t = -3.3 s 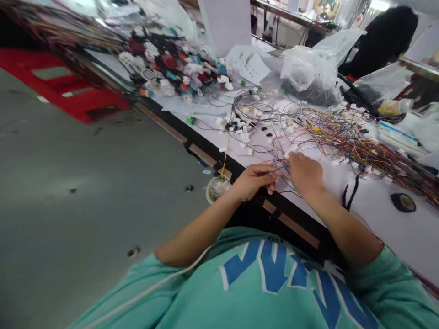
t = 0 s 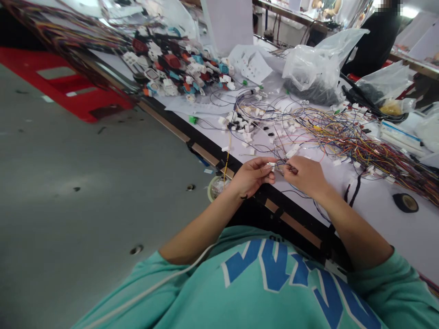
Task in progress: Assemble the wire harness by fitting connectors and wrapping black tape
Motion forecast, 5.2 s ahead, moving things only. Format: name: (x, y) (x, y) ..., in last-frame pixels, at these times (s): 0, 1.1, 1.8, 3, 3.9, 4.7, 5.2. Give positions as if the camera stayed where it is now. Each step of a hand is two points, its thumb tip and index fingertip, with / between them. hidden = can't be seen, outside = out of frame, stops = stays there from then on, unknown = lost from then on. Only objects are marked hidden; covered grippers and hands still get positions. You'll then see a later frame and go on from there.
right hand: (285, 169)/(287, 174) (279, 170)/(284, 176) (279, 171)/(283, 177) (283, 172)/(279, 176) (278, 174)/(275, 181) stops

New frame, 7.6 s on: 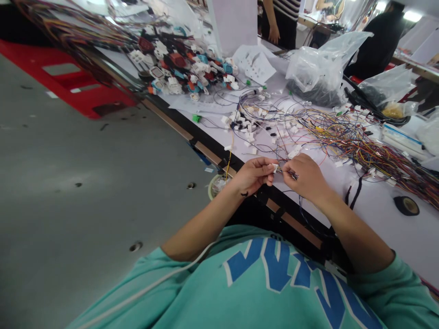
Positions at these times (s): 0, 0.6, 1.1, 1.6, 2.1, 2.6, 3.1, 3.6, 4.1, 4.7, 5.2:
small white connector with colored wires: (275, 168) (275, 169) (274, 169) (274, 167) (280, 158) (285, 155) (275, 174) (256, 210) (246, 225) (255, 240) (255, 240)
left hand: (278, 169)/(277, 165) (278, 171)/(276, 166) (278, 171)/(276, 166) (278, 168)/(277, 164) (283, 159)/(286, 156) (289, 150)/(289, 149) (283, 177)/(277, 165) (257, 203)/(257, 199) (248, 227)/(254, 216) (276, 175)/(274, 173) (297, 180)/(296, 168)
right hand: (285, 171)/(285, 178) (281, 172)/(280, 177) (281, 173)/(281, 179) (285, 167)/(285, 169) (285, 168)/(285, 177) (329, 205)/(325, 208) (343, 230)/(337, 231) (343, 216)/(334, 206) (331, 202)/(325, 193) (310, 165)/(306, 169) (331, 184)/(320, 182)

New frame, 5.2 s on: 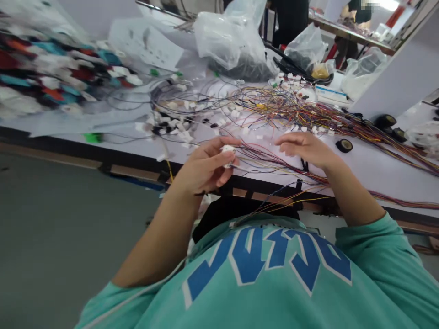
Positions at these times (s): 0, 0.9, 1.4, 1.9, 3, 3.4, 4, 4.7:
white multi-pin connector with wires: (228, 153) (243, 197) (239, 199) (241, 199) (242, 202) (240, 203) (243, 200) (244, 179)
left hand: (239, 155)/(240, 146) (245, 207)/(251, 203) (244, 207)/(248, 204) (244, 206)/(247, 207) (243, 213)/(249, 210) (241, 211)/(249, 210) (246, 210)/(250, 208) (249, 178)/(252, 178)
right hand: (279, 148)/(272, 151) (299, 166)/(297, 169) (303, 157)/(300, 154) (308, 174)/(304, 178) (302, 171)/(300, 176) (304, 170)/(302, 174) (304, 175)/(301, 176) (297, 162)/(301, 165)

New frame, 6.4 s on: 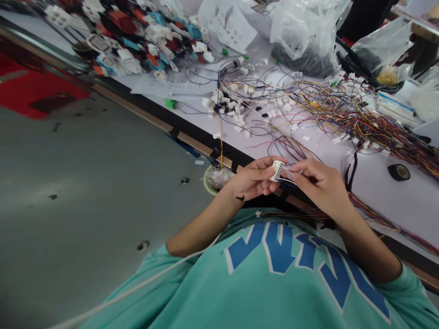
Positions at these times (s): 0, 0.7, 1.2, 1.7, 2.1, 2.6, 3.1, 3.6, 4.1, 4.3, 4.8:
white multi-pin connector with wires: (277, 171) (281, 173) (281, 176) (284, 183) (287, 187) (278, 204) (287, 209) (277, 175) (273, 171) (273, 170) (272, 167)
left hand: (278, 173)/(284, 163) (283, 175)/(289, 166) (287, 183)/(290, 169) (286, 193)/(291, 177) (287, 197)/(295, 182) (281, 206)/(289, 198) (280, 216)/(298, 207) (281, 179)/(285, 169) (277, 173)/(281, 163) stops
right hand: (292, 174)/(286, 175) (298, 178)/(295, 188) (296, 187)/(295, 196) (291, 191)/(290, 200) (287, 195)/(287, 203) (331, 182)/(322, 188) (336, 187)/(331, 188) (328, 181)/(329, 183) (295, 153)/(290, 154) (274, 138)/(265, 135) (292, 164)/(285, 164)

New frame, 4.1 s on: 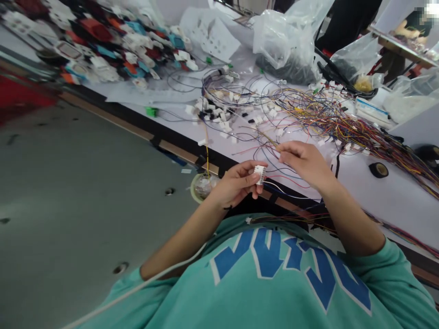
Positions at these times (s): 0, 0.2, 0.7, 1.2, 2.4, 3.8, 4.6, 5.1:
white multi-pin connector with wires: (259, 175) (259, 174) (258, 171) (262, 174) (265, 185) (261, 200) (259, 207) (258, 206)
left hand: (263, 177)/(267, 167) (263, 177)/(267, 167) (262, 175)/(266, 164) (264, 179)/(270, 166) (269, 193)/(271, 181) (256, 202)/(270, 198) (255, 214)/(271, 206) (255, 212)/(270, 203)
right hand: (280, 156)/(276, 157) (260, 143)/(251, 140) (276, 167)/(270, 168) (280, 177)/(276, 188) (268, 192)/(267, 199) (325, 192)/(322, 199) (326, 191)/(322, 193) (328, 194)/(321, 195)

